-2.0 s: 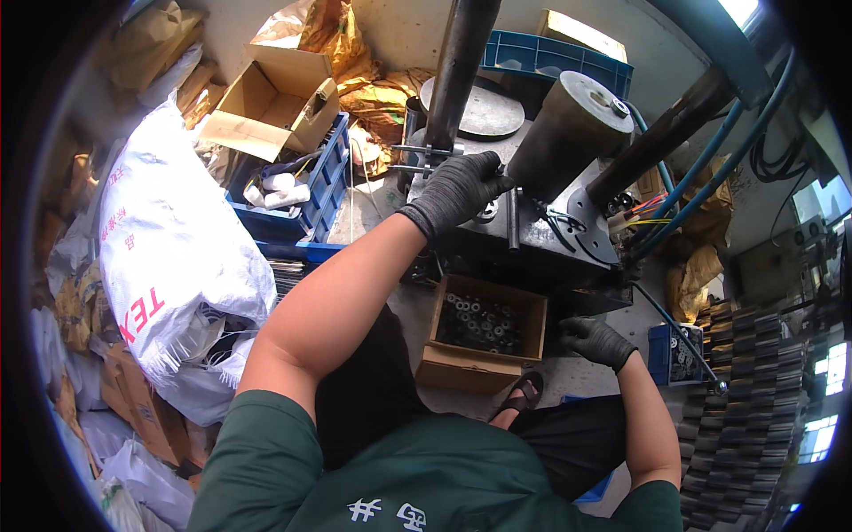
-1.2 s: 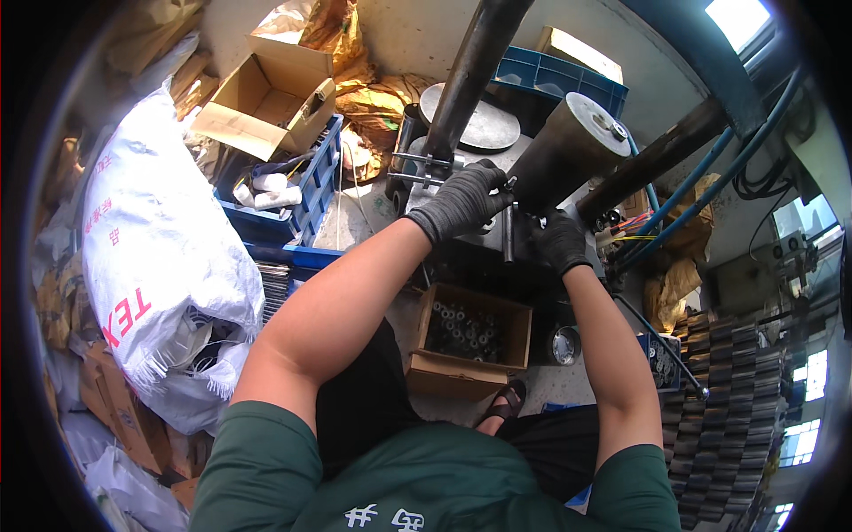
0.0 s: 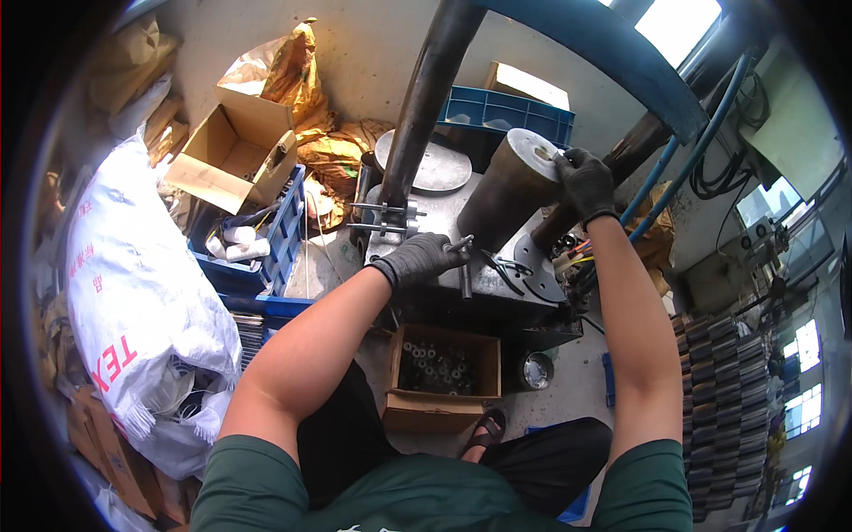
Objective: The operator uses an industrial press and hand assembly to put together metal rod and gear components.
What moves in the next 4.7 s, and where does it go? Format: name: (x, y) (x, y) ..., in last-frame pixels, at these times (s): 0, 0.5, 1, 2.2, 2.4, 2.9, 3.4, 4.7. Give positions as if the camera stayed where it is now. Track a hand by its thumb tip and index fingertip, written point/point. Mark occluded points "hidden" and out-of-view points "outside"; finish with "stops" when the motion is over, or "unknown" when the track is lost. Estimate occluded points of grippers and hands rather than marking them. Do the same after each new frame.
steel rod with gear rotor: (455, 249) (434, 252) (409, 244) (562, 129) stops
press lever with ball knob: (592, 323) (592, 323) (592, 323) (592, 323) (592, 323) (600, 346) (589, 366) (597, 357)
left hand: (451, 268)/(461, 256) (456, 265)/(439, 259) (405, 259)/(402, 247) (576, 146)/(571, 125) (576, 147)/(570, 125) (575, 143)/(567, 123) (566, 146)/(566, 118) (569, 144)/(557, 130)
right hand: (561, 156)/(566, 157) (569, 224)/(573, 215) (471, 378)/(473, 370) (492, 395)/(483, 385) (498, 396)/(489, 385) (643, 375)/(645, 356) (619, 419)/(619, 416) (640, 397)/(637, 384)

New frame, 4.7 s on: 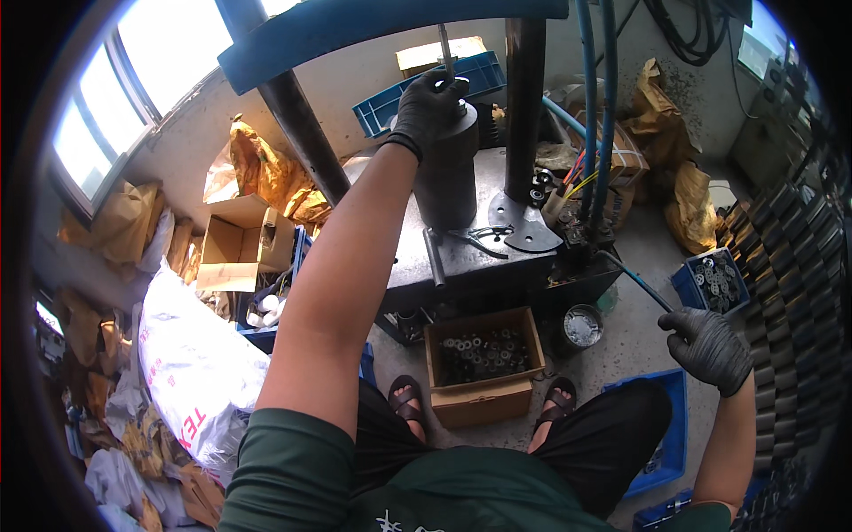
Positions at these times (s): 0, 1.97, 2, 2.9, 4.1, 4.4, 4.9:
steel rod with gear rotor: (451, 80) (453, 84) (451, 84) (476, 164) (483, 325) (446, 292) (444, 304)
press lever with ball knob: (646, 287) (645, 287) (643, 284) (649, 223) (656, 280) stops
left hand: (464, 86)/(452, 81) (470, 88)/(455, 80) (470, 87)/(456, 80) (496, 192)/(483, 153) (480, 310)/(488, 288) (453, 293)/(450, 271) (442, 301)/(440, 281)
right hand: (676, 332)/(670, 315) (676, 326)/(669, 314) (679, 318)/(674, 305) (677, 153)/(673, 123) (496, 275)/(476, 282) (533, 287)/(510, 283) (461, 308)/(455, 308)

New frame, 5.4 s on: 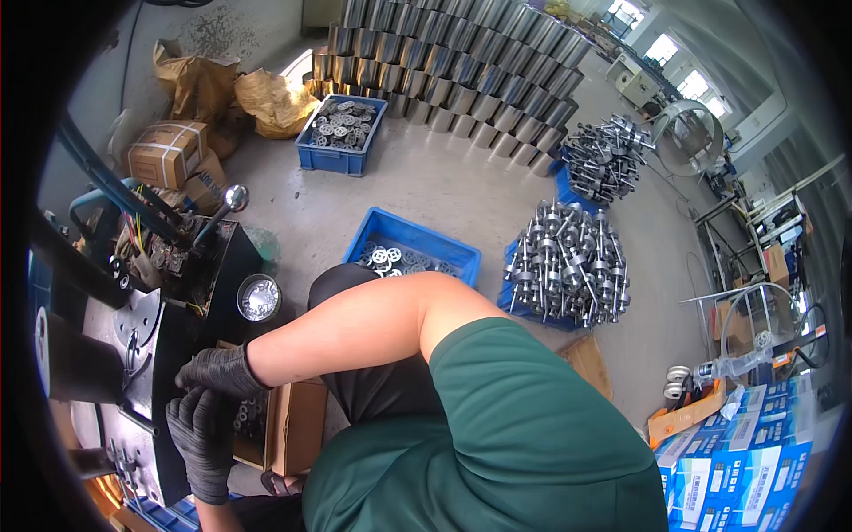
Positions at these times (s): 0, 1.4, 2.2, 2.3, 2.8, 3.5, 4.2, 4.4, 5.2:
steel rod with gear rotor: (121, 467) (121, 467) (121, 467) (121, 467) (121, 467) (121, 467) (132, 476) (132, 488) (125, 490)
left hand: (214, 410)/(204, 392) (230, 424)/(224, 392) (226, 421)/(214, 395) (221, 416)/(209, 391) (107, 452)/(99, 445) (129, 476)/(130, 473) (133, 473)/(141, 472) (133, 478)/(140, 477) (116, 462)/(121, 462)
right hand: (179, 380)/(188, 395) (587, 202)/(594, 197) (577, 213)/(586, 203) (532, 189)/(535, 177) (487, 158)/(480, 153) (260, 382)/(256, 385) (286, 387)/(270, 374) (292, 390)/(276, 378) (253, 319)/(249, 316)

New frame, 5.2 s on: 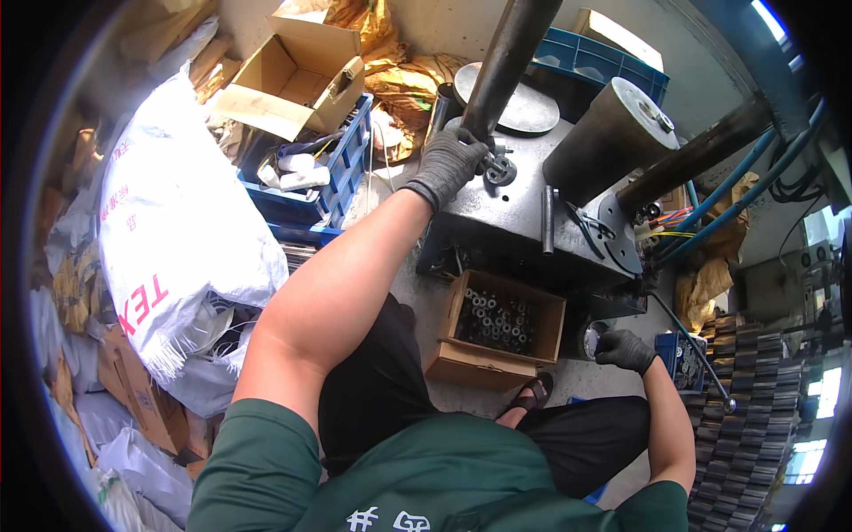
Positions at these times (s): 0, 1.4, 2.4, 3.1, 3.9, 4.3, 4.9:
steel rod with gear rotor: (497, 169) (514, 175) (517, 170) (551, 191) (723, 119) (720, 125) (702, 110)
small metal bushing: hidden (684, 166) (678, 129) (678, 129) (678, 129) (678, 129) hidden
left hand: (489, 147)/(484, 153) (525, 156)/(515, 148) (531, 184)/(528, 169) (492, 168)/(490, 167) (672, 98)/(668, 72) (675, 105)/(668, 78) (666, 104)/(662, 78)
right hand: (602, 353)/(599, 345) (678, 176)/(681, 165) (668, 167)/(674, 156) (566, 350)/(563, 334) (559, 335)/(549, 317) (559, 358)/(550, 344) (647, 364)/(653, 338)

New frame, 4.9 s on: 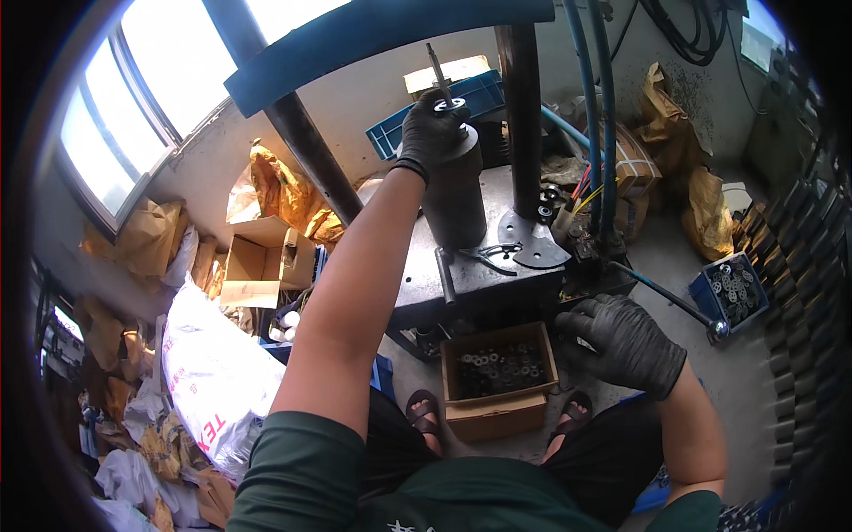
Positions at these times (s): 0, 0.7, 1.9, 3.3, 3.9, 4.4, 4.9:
steel rod with gear rotor: (449, 105) (462, 104) (457, 106) (456, 106) (455, 106) (457, 107) (472, 229)
press lever with ball knob: (668, 295) (648, 314) (653, 262) (648, 301) (646, 297) (658, 219) (654, 252)
left hand: (466, 113)/(451, 96) (479, 114)/(456, 94) (475, 108)/(463, 100) (474, 111)/(460, 106) (472, 111)/(458, 104) (476, 115)/(464, 101) (483, 248)/(478, 212)
right hand: (572, 350)/(565, 322) (663, 385)/(670, 377) (696, 210)/(695, 191) (673, 356)/(668, 343) (677, 338)/(673, 324) (667, 118)/(670, 109) (678, 196)/(676, 174)

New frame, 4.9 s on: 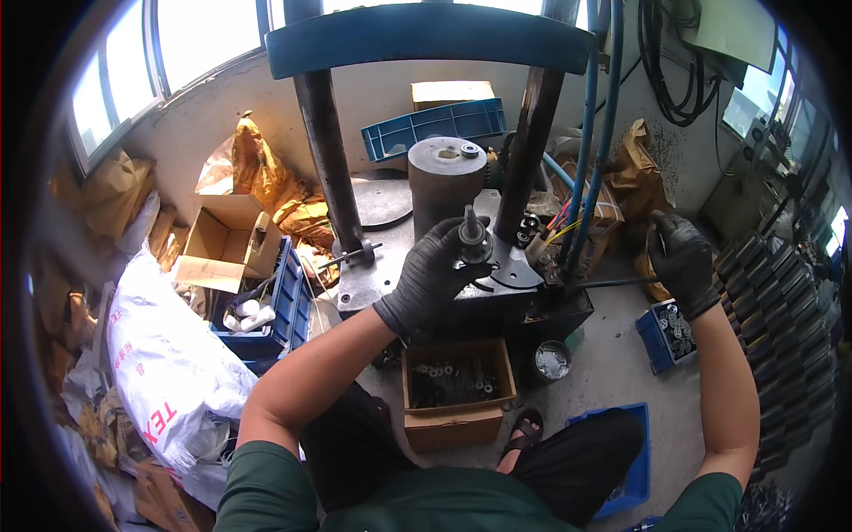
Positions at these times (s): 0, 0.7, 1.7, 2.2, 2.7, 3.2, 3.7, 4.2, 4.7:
steel rod with gear rotor: (473, 239) (502, 371) (451, 351) (472, 323) (716, 458) (709, 520) hidden hidden hidden
press lever with ball knob: (622, 282) (628, 315) stops
left hand: (479, 258)/(481, 224) (496, 372)/(508, 351) (451, 341)/(455, 312) (421, 305)/(428, 299) (425, 313)/(430, 307) (437, 320)/(438, 311) (375, 254)/(378, 245) (323, 260)/(326, 260) (343, 247)/(345, 254)
right hand: (653, 237)/(655, 219) (526, 335)/(487, 350) (481, 347)/(468, 347) (512, 367)/(503, 369) (704, 468)/(713, 464) (701, 518)/(719, 515) (661, 404)/(662, 397) (547, 388)/(541, 382) (542, 371)/(536, 365)

